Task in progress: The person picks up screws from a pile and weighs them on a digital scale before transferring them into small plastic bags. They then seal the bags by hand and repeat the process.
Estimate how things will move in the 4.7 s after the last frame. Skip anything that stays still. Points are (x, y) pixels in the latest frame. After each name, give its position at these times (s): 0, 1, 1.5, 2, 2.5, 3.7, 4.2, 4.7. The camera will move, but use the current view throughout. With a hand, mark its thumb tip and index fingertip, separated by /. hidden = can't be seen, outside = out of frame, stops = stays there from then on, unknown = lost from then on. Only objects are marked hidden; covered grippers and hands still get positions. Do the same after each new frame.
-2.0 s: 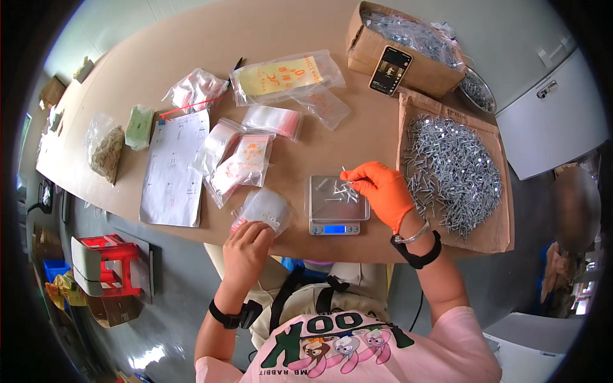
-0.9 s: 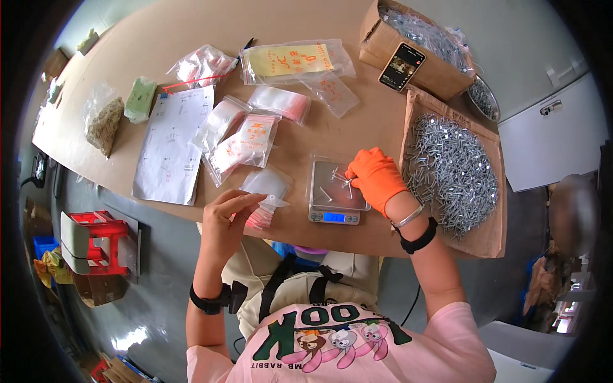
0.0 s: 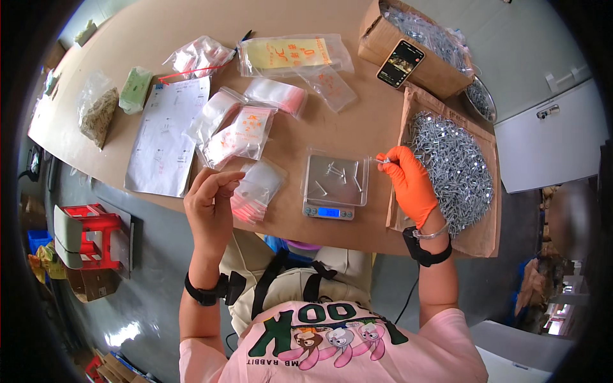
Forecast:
small clear zip bag: (230, 184) (271, 195) (292, 192) (282, 202) (295, 216) (286, 256) hidden hidden
small bunch of screws: (338, 176) (336, 175) (298, 179) (282, 203) hidden hidden hidden hidden
small bunch of screws: hidden hidden hidden hidden hidden hidden (403, 189) (370, 171)
left hand: (230, 184)/(238, 174) (286, 195)/(277, 185) (302, 198)/(294, 186) (310, 206)/(287, 203) (287, 218)/(290, 207) (281, 255)/(280, 251) (290, 267)/(295, 258) (250, 215)/(264, 197)
right hand: (382, 166)/(384, 164) (359, 176)/(366, 153) (376, 165)/(389, 116) (371, 165)/(377, 140) (305, 235)/(311, 209) (365, 223)/(373, 190) (404, 195)/(403, 184) (372, 177)/(365, 165)

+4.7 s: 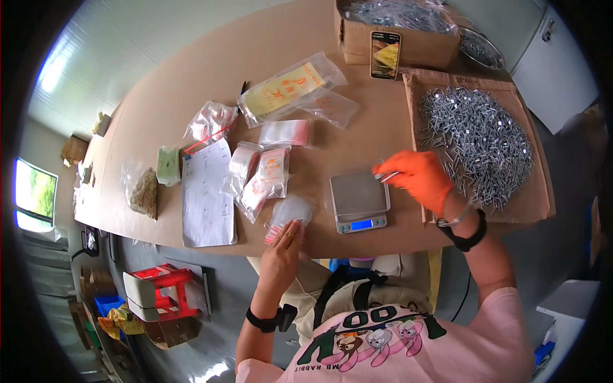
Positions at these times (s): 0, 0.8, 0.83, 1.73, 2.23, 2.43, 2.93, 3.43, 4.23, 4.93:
clear plastic weighing tray: (357, 194) (357, 194) (357, 194) (357, 194) (361, 192) (360, 176) (335, 201) (354, 193) (349, 192) (349, 192)
small clear zip bag: (290, 216) (289, 218) (289, 217) (299, 242) (307, 239) (301, 235) (318, 222) (310, 230) (338, 245) (339, 277)
small bunch of screws: (386, 175) (365, 184) (365, 185) (363, 183) (367, 181) (365, 172) (316, 222) hidden hidden hidden
left hand: (294, 244)/(302, 226) (286, 230)/(288, 222) (284, 227)/(286, 218) (300, 236)/(308, 228) (313, 236)/(311, 226) (324, 227)/(309, 227) (338, 222)/(329, 209) (330, 231)/(314, 222) (329, 247)/(327, 241) (329, 280)/(329, 278)
right hand: (390, 180)/(380, 171) (379, 177)/(361, 166) (380, 177)/(362, 166) (428, 163)/(433, 139) (386, 176)/(389, 148) (396, 169)/(389, 141) (372, 201)/(370, 142) (373, 183)/(380, 152) (354, 245)/(351, 238) (424, 191)/(436, 164)

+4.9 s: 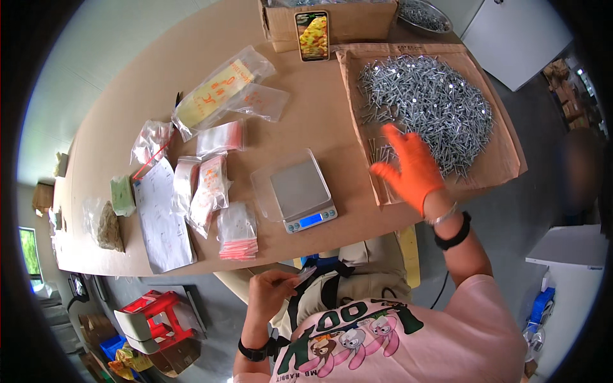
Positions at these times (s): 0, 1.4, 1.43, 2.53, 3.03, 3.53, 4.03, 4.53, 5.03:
clear plastic weighing tray: (292, 187) (292, 187) (292, 187) (292, 187) (292, 187) (292, 187) (290, 176) (263, 215) (299, 187)
small clear zip bag: (237, 226) (236, 226) (235, 227) (253, 259) (260, 256) (259, 239) (275, 227) (276, 226) (271, 239)
small bunch of screws: hidden (298, 187) (300, 187) (288, 188) (288, 188) (288, 188) (295, 172) (269, 229) hidden
left hand: (295, 280)/(295, 278) (240, 246)/(239, 240) (239, 247)/(238, 241) (256, 254)/(248, 262) (265, 251)/(253, 253) (272, 234)/(261, 235) (282, 225)/(274, 223) (292, 218)/(281, 214) (253, 243)/(265, 230)
right hand: (373, 172)/(382, 141) (305, 179)/(296, 179) (306, 180)/(298, 180) (398, 149)/(397, 145) (305, 186)/(307, 181) (344, 158)/(349, 132) (323, 155)/(313, 118) (307, 202)/(276, 158) (310, 200)/(312, 158)

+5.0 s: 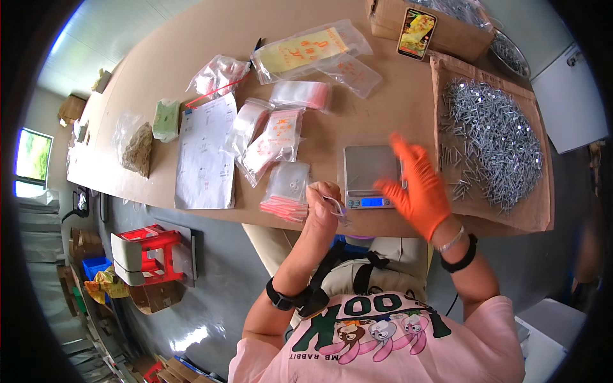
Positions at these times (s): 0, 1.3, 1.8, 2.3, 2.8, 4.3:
small clear zip bag: (334, 207) (329, 260) hidden hidden hidden hidden
small bunch of screws: hidden hidden (462, 180) (480, 166) (443, 157) (367, 166)
left hand: (325, 205)/(331, 196) (336, 258)/(334, 256) (305, 262)/(306, 258) (307, 350)/(304, 350) (314, 346)/(312, 346) (289, 212)/(294, 185)
right hand: (383, 182)/(398, 143) (419, 214)/(428, 181) (461, 184)/(464, 168) (480, 169)/(480, 160) (444, 161)/(444, 149) (382, 166)/(382, 153)

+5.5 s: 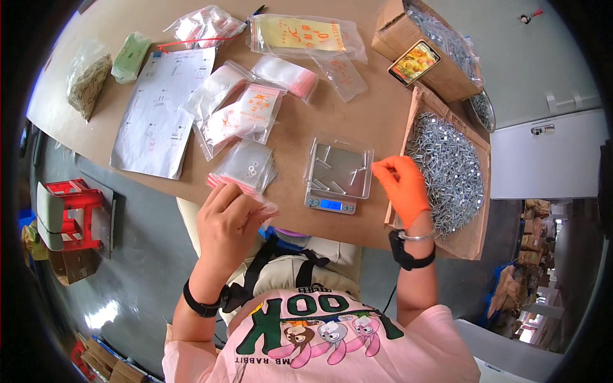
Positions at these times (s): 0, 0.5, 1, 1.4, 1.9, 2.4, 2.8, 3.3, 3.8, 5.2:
clear plastic weighing tray: (339, 169) (339, 169) (339, 169) (339, 169) (339, 169) (339, 169) (339, 169) (339, 169) (339, 169) (351, 170)
small clear zip bag: (262, 213) (264, 213) (268, 211) (270, 205) (271, 201) (259, 192) (264, 191) (241, 197) (245, 196) (300, 180)
small bunch of screws: (333, 172) (333, 172) (333, 172) (333, 172) (333, 172) (333, 172) (333, 172) (333, 172) (333, 172) (300, 180)
left hand: (269, 212)/(253, 213) (274, 211)/(267, 200) (275, 210)/(272, 200) (285, 209)/(276, 197) (280, 199)/(273, 192) (275, 193)/(266, 185) (281, 194)/(270, 185) (259, 199)/(247, 192) (263, 197)/(250, 190) (315, 187)/(308, 177)
right hand: (375, 169)/(379, 166) (354, 180)/(359, 176) (353, 173)/(352, 170) (391, 165)/(395, 159) (416, 120)/(409, 96) (448, 84)/(440, 60) (425, 124)/(426, 91) (403, 77)/(442, 54) (431, 62)/(438, 57) (397, 170)/(418, 127)

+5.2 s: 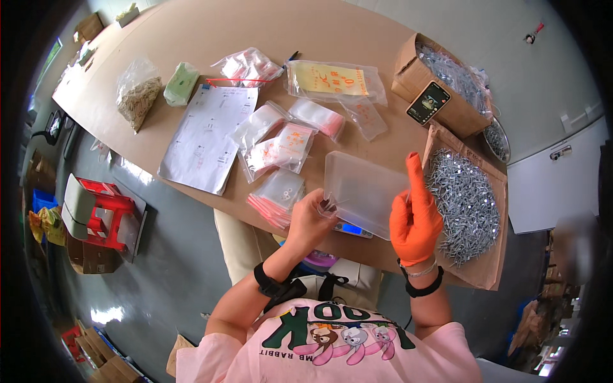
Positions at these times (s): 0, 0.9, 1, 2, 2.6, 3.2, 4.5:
small clear zip bag: (327, 207) (342, 228) (342, 228) (306, 267) hidden hidden hidden
left hand: (339, 213)/(333, 204) (338, 229)/(337, 223) (336, 227)/(336, 223) (301, 264)/(299, 263) (302, 251)/(304, 242) (265, 215)/(278, 187) (275, 217)/(296, 201)
right hand: (404, 194)/(418, 157) (354, 235)/(357, 224) (356, 235)/(357, 225) (413, 208)/(416, 193) (427, 178)/(443, 171) (422, 219)/(427, 202) (377, 208)/(372, 201)

